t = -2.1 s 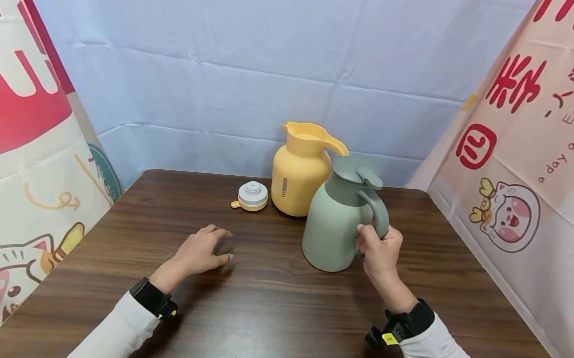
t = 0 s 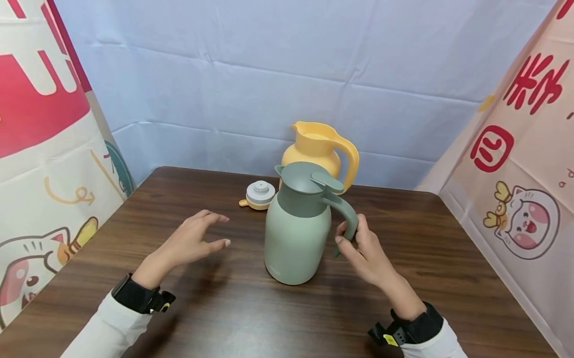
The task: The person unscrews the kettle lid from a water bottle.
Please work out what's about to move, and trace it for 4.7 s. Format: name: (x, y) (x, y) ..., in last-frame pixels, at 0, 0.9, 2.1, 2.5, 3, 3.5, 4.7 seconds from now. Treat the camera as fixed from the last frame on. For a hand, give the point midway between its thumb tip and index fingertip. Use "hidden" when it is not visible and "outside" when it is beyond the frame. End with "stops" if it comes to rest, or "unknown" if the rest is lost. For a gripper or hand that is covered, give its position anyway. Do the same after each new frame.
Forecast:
left hand: (237, 231) (304, 181) (330, 182) (332, 181) (330, 169) (321, 161) (280, 170)

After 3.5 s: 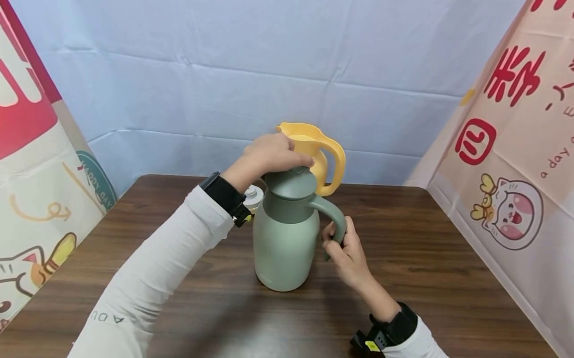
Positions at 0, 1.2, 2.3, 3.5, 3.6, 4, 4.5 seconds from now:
left hand: (306, 164) (263, 175) (298, 205) (325, 193) (326, 191) (317, 176) (305, 169)

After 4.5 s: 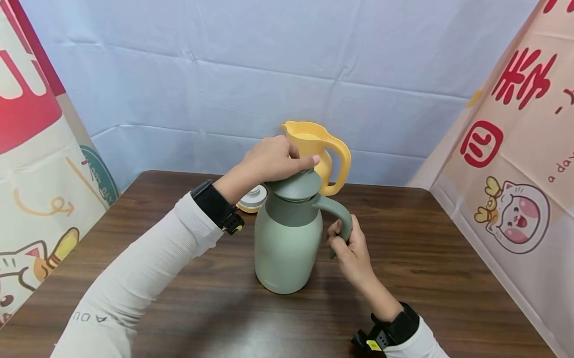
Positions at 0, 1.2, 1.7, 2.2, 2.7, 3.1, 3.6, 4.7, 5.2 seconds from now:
green kettle lid with white threaded stopper: (295, 182) (299, 182) (304, 169) (266, 165) (235, 178) (222, 202) (212, 226) (222, 249) (217, 240)
left hand: (310, 168) (324, 189) (328, 172) (289, 170) (255, 181) (240, 206) (231, 229) (227, 248) (219, 242)

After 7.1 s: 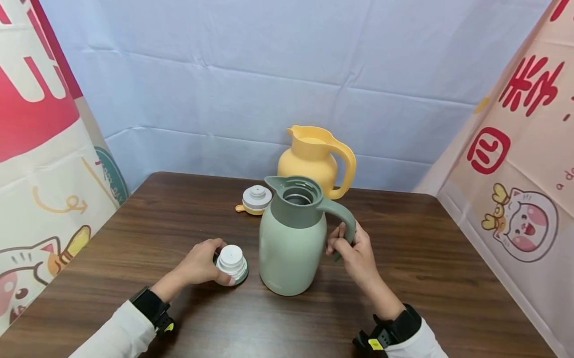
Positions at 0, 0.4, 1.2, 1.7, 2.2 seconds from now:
green thermos kettle: (292, 240) (292, 239) (315, 239) (346, 232) (378, 222)
green kettle lid with white threaded stopper: (231, 266) (233, 266) (262, 259) (289, 241) (310, 237)
left hand: (238, 266) (236, 270) (264, 259) (288, 241) (307, 237)
right hand: (342, 237) (342, 235) (368, 232) (400, 226) (434, 223)

